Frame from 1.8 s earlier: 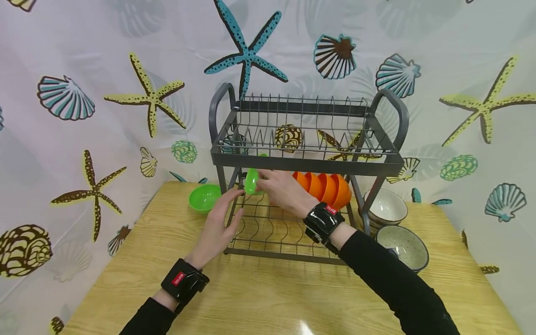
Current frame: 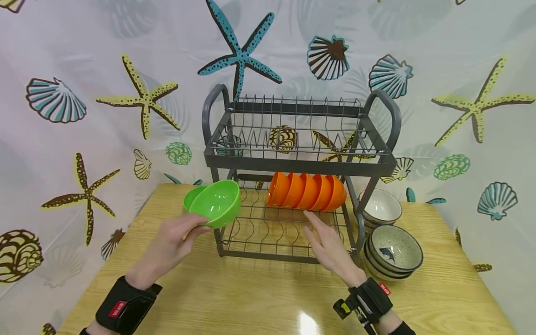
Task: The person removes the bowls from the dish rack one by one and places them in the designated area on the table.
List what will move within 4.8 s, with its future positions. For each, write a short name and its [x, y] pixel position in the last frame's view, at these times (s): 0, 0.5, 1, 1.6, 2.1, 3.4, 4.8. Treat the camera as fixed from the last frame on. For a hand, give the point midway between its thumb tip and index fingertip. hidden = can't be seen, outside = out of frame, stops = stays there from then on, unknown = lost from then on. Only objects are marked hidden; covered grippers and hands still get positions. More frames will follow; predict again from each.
green plastic bowl: [214, 204] [182, 196] [191, 191] [200, 191] [201, 195] stops
left hand: [214, 225] [187, 211] [202, 203] [211, 203] [210, 208] [212, 197] [223, 206]

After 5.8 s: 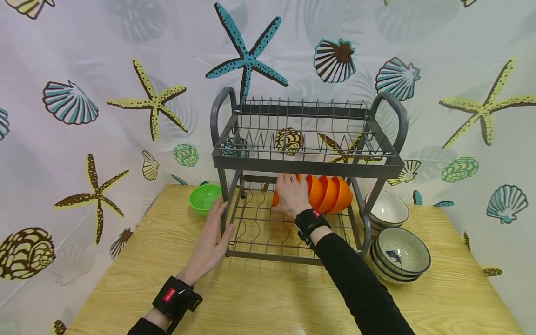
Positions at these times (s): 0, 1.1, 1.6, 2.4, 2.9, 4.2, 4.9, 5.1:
orange plastic bowl: [279, 191] [281, 184] [271, 184] [275, 195] [277, 210] [200, 219] [193, 226] [195, 228]
left hand: [234, 210] [246, 214] [253, 211] [266, 211] [270, 228] [206, 242] stops
right hand: [277, 190] [277, 183] [275, 179] [279, 193] [282, 207] [306, 222] stops

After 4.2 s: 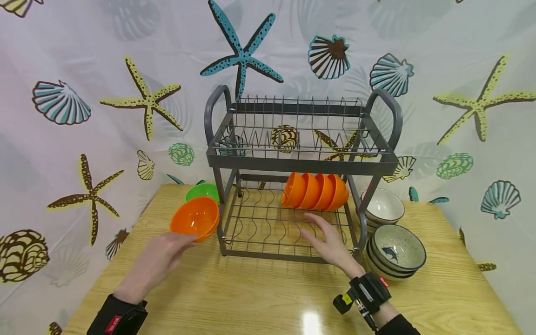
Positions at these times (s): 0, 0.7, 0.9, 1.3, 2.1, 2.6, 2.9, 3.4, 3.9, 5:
orange plastic bowl: [195, 219] [189, 226] [191, 227] stops
orange plastic bowl: [294, 190] [294, 190] [294, 190] [294, 190] [294, 190] [294, 190] [294, 190] [290, 187] [289, 187] [283, 181]
left hand: [202, 241] [199, 242] [200, 243] [200, 246] [206, 239] [214, 234] stops
right hand: [303, 220] [304, 221] [304, 220] [307, 217] [306, 198] [297, 183] [293, 179] [291, 181] [289, 179] [278, 166]

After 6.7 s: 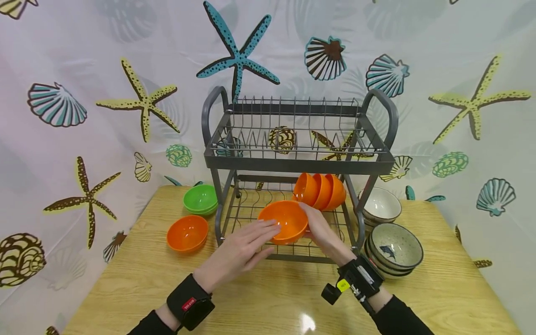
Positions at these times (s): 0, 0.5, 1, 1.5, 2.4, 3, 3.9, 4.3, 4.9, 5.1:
orange plastic bowl: [284, 221] [283, 231] [280, 234] [262, 235] [194, 225] [186, 222] [188, 227] stops
left hand: [279, 237] [280, 247] [276, 253] [258, 253] [197, 243] [197, 233] [199, 240] [198, 242] [204, 239] [205, 234]
right hand: [295, 202] [293, 212] [294, 213] [296, 211] [301, 215] [301, 216] [302, 217] [302, 217] [306, 212] [309, 208]

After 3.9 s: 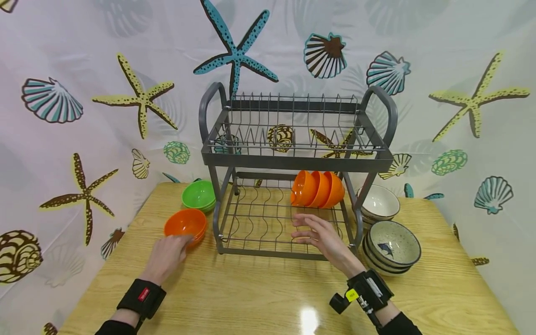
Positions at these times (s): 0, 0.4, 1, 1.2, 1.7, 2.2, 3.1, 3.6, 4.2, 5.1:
orange plastic bowl: [303, 188] [303, 188] [303, 188] [303, 188] [303, 188] [303, 188] [305, 182] [303, 179] [299, 178] [289, 185]
left hand: [197, 238] [195, 239] [202, 236] [203, 232] [210, 230] [212, 233] [214, 235] [214, 235] [215, 234] [240, 232]
right hand: [300, 215] [300, 215] [304, 210] [307, 207] [307, 198] [300, 191] [293, 178] [291, 175] [288, 168] [292, 162]

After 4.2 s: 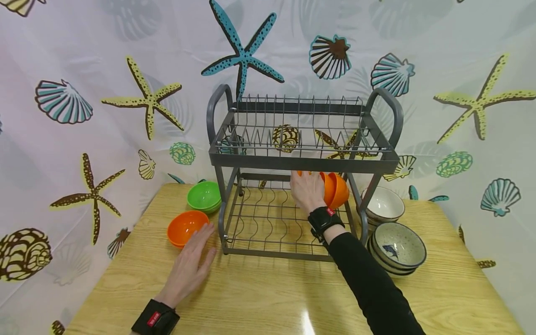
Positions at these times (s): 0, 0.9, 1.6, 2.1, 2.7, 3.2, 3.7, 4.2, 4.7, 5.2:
orange plastic bowl: [304, 179] [293, 186] [288, 189] [288, 196] [289, 212] [288, 221] [286, 227] [273, 227] [241, 218] [208, 211]
left hand: [220, 234] [245, 232] [262, 226] [273, 220] [285, 225] [288, 236] [284, 246] [269, 246] [240, 241] [213, 234]
right hand: [293, 169] [297, 163] [300, 172] [300, 177] [299, 193] [299, 201] [297, 205] [305, 208] [314, 210] [318, 209]

